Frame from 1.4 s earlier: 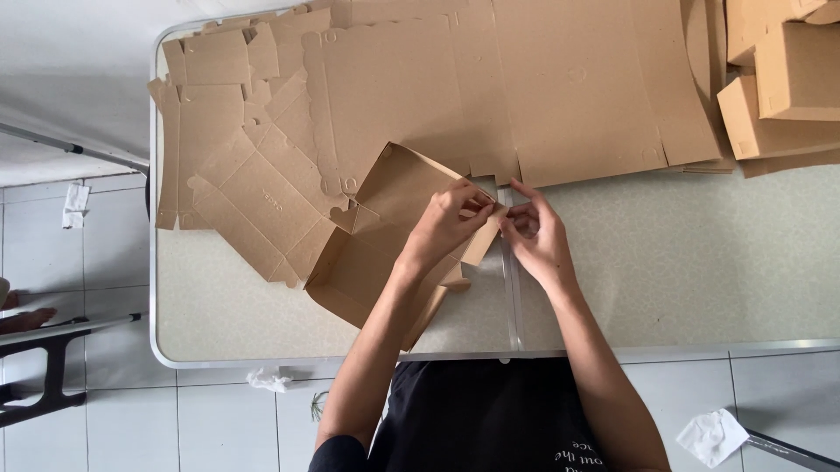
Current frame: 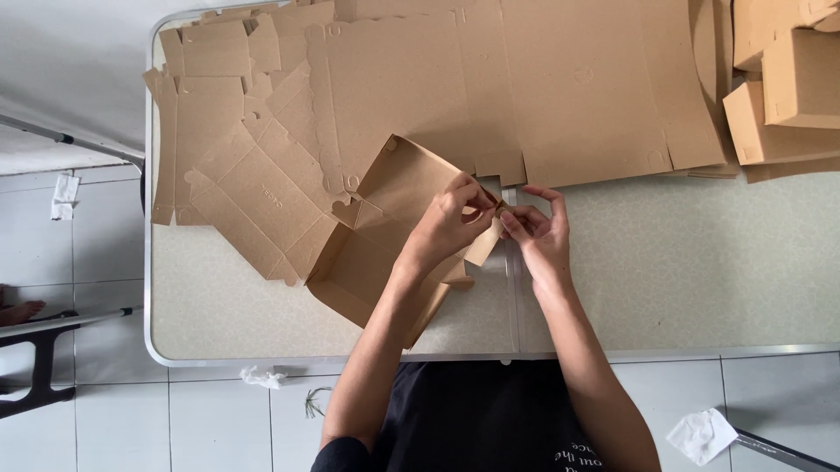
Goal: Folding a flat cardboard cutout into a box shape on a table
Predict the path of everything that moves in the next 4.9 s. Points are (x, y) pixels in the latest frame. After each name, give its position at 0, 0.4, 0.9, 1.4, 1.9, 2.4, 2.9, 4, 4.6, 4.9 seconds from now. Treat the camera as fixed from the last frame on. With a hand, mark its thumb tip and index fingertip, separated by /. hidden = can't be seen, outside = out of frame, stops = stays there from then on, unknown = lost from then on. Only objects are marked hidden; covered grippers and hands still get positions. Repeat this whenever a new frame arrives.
brown cardboard clamshell box: (394, 239) (395, 238) (395, 238) (393, 239) (398, 237) (401, 239) (403, 241) (413, 240) stops
left hand: (494, 217)/(488, 210) (495, 212)/(490, 207) (493, 211)/(491, 207) (494, 219)/(489, 215) (494, 217)/(493, 213) (499, 222)/(497, 216) (505, 209)/(497, 210) (510, 212)/(504, 212) (509, 214)/(504, 215) (517, 221)/(515, 215)
right hand: (502, 216)/(526, 188) (501, 212)/(526, 188) (504, 213)/(528, 194) (501, 215)/(526, 205) (509, 211)/(534, 214) (511, 213)/(533, 216) (509, 215)/(531, 208) (519, 214)/(541, 219) (522, 215)/(545, 221) (526, 211)/(550, 221)

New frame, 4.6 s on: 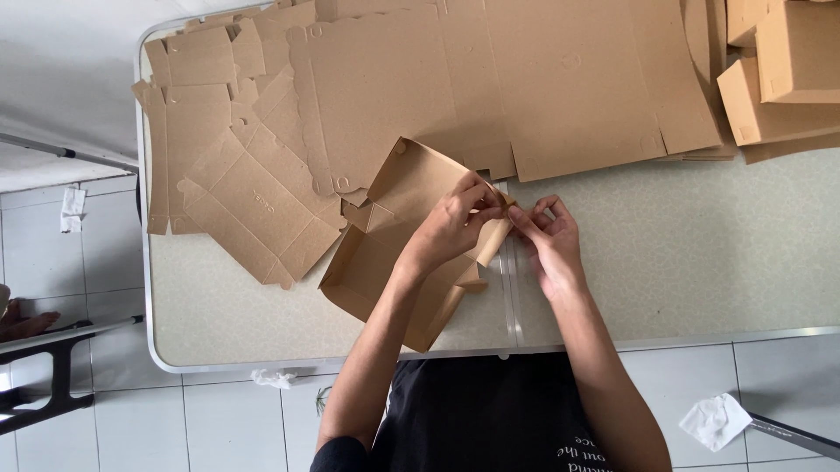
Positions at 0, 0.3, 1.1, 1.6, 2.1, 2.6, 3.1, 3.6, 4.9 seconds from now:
brown cardboard clamshell box: (404, 241) (405, 242) (414, 237) (417, 238) (424, 242) (422, 242) (425, 239) (382, 215) (398, 126)
left hand: (497, 208)/(493, 209) (506, 215)/(504, 209) (510, 206)/(504, 205) (508, 212)/(507, 211) (516, 219)/(514, 219) (513, 217)/(514, 217) (518, 238)/(504, 223) (500, 227)/(508, 237) (480, 184)/(476, 192)
right hand: (511, 209)/(535, 214) (515, 204)/(540, 214) (513, 212)/(531, 188) (548, 203)/(519, 206) (553, 202)/(527, 207) (558, 202)/(522, 210) (526, 187)/(527, 194) (524, 205)/(521, 214) (505, 180)/(498, 184)

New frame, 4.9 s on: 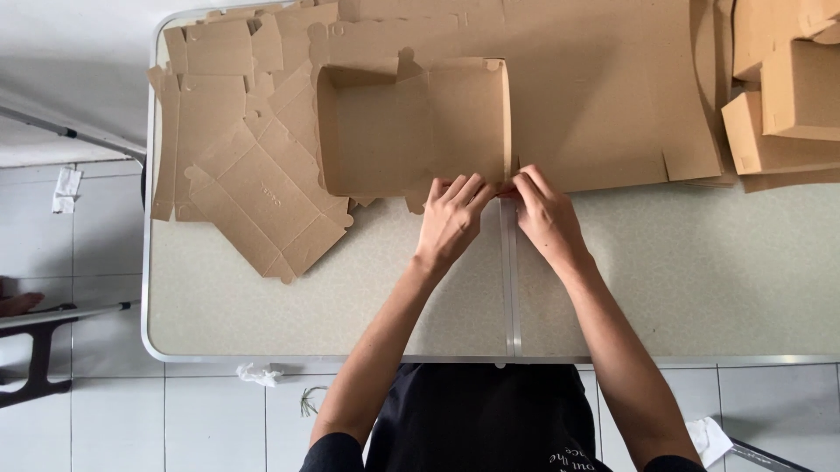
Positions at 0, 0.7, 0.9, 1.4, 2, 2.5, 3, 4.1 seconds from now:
brown cardboard clamshell box: (415, 130) (409, 131) (408, 131) (409, 131) (408, 142) (416, 135) (430, 162) (432, 171)
left hand: (491, 193)/(487, 201) (483, 193)/(487, 196) (484, 193)/(489, 196) (487, 187)/(486, 192) (485, 194)/(484, 197) (478, 205)/(491, 204) (478, 219)/(513, 206) (494, 228)/(514, 226)
right hand: (515, 191)/(508, 194) (516, 187)/(504, 189) (515, 186)/(507, 193) (517, 191)/(511, 194) (509, 195)/(506, 194) (514, 188)/(506, 173) (511, 110)/(514, 108) (527, 111)/(514, 118)

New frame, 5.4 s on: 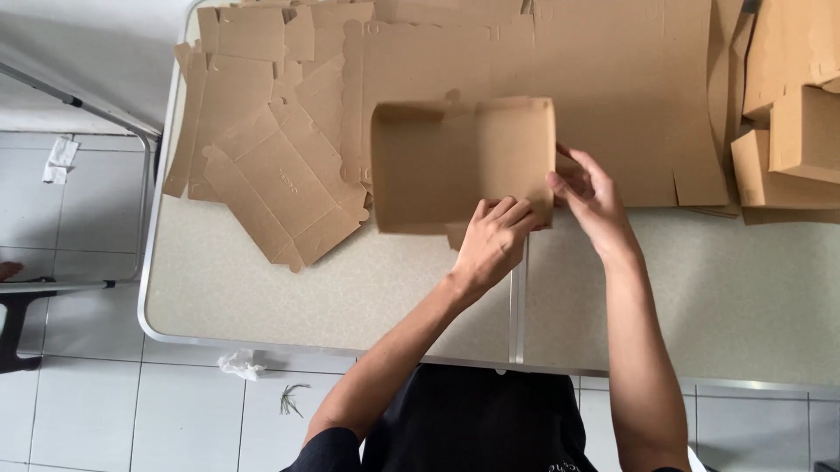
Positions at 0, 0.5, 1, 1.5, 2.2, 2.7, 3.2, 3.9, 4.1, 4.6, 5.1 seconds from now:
brown cardboard clamshell box: (462, 165) (523, 143) (486, 147) (477, 149) (510, 149) (502, 152) (507, 153) (509, 143) (508, 142) (523, 146) (521, 134)
left hand: (540, 222)/(533, 230) (490, 238)/(473, 190) (453, 204)/(459, 174) (453, 200)/(441, 164) (429, 197)/(422, 154) (424, 193)/(415, 156) (470, 234)/(453, 188) (471, 210)/(460, 163) (476, 212)/(472, 174) (469, 203)/(430, 154) (465, 217)/(422, 168)
right hand: (540, 169)/(554, 141) (630, 153)/(632, 127) (466, 225)/(466, 169) (455, 230)/(450, 173) (597, 193)/(615, 160) (505, 237)/(507, 206) (500, 240)/(497, 212) (500, 219)/(497, 212) (501, 215)/(497, 215) (514, 213)/(500, 212) (517, 210)/(518, 200)

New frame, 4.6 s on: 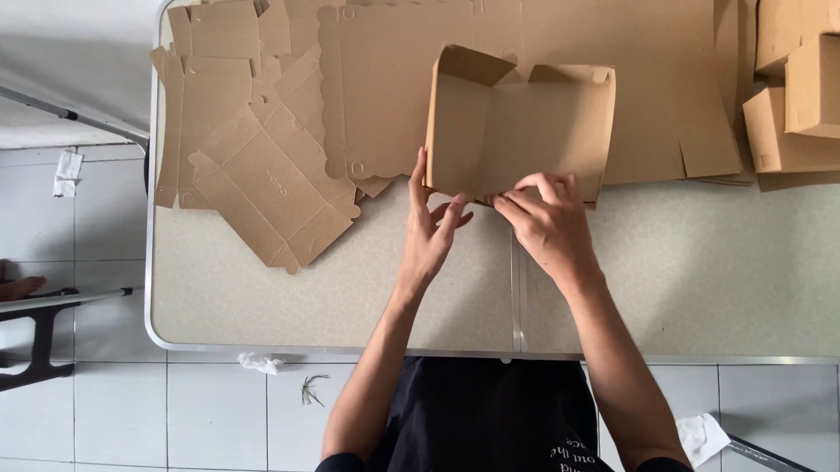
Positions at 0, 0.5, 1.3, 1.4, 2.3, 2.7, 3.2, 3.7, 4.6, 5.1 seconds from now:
brown cardboard clamshell box: (516, 131) (513, 118) (543, 154) (539, 136) (495, 135) (495, 140) (508, 126) (514, 119) (506, 127) (510, 132)
left hand: (460, 196)/(417, 147) (458, 211)/(412, 162) (485, 214)/(484, 206) (489, 214)/(488, 211) (471, 204)/(469, 234) (456, 213)/(459, 214) (479, 213)/(473, 208) (481, 200)/(475, 197) (483, 200)/(484, 201) (476, 202)/(500, 216)
right hand: (512, 201)/(497, 202) (514, 198)/(514, 188) (509, 209)/(522, 187) (503, 208)/(521, 189) (509, 201)/(510, 202) (504, 196)/(509, 192) (510, 174)/(523, 168) (536, 165)/(513, 177) (525, 188)/(508, 198) (526, 222)/(520, 197)

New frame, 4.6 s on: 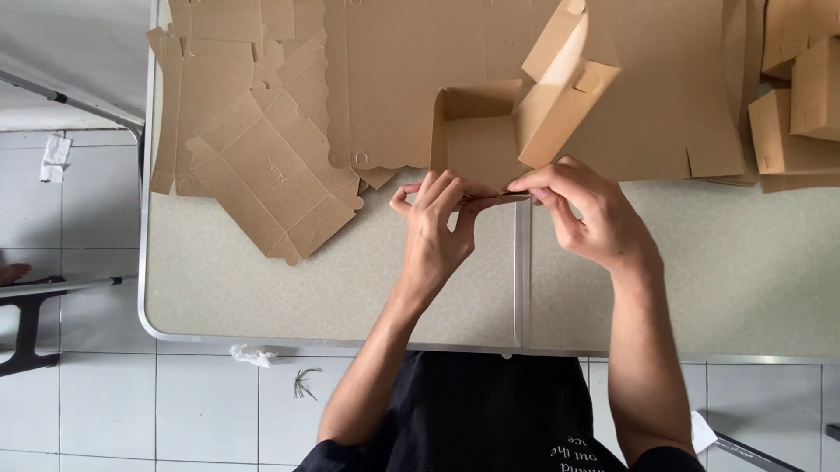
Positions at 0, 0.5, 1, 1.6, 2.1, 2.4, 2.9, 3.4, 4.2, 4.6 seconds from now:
brown cardboard clamshell box: (520, 118) (525, 122) (553, 132) (550, 128) (557, 135) (554, 130) (555, 134) (553, 138) (552, 142) (539, 139)
left hand: (492, 193)/(495, 194) (488, 194)/(512, 208) (466, 189)/(403, 179) (481, 200)/(479, 210) (500, 213)/(494, 213) (499, 212)/(493, 213) (501, 212)/(495, 212) (505, 219)/(498, 217) (519, 216)/(515, 224) (505, 212)/(501, 217)
right hand: (537, 180)/(519, 190) (538, 215)/(532, 190) (525, 202)/(528, 201) (512, 221)/(499, 213) (518, 219)/(507, 211) (524, 219)/(512, 209) (529, 224)/(517, 218) (529, 214)/(523, 209) (523, 219)/(515, 219) (521, 213)/(518, 218)

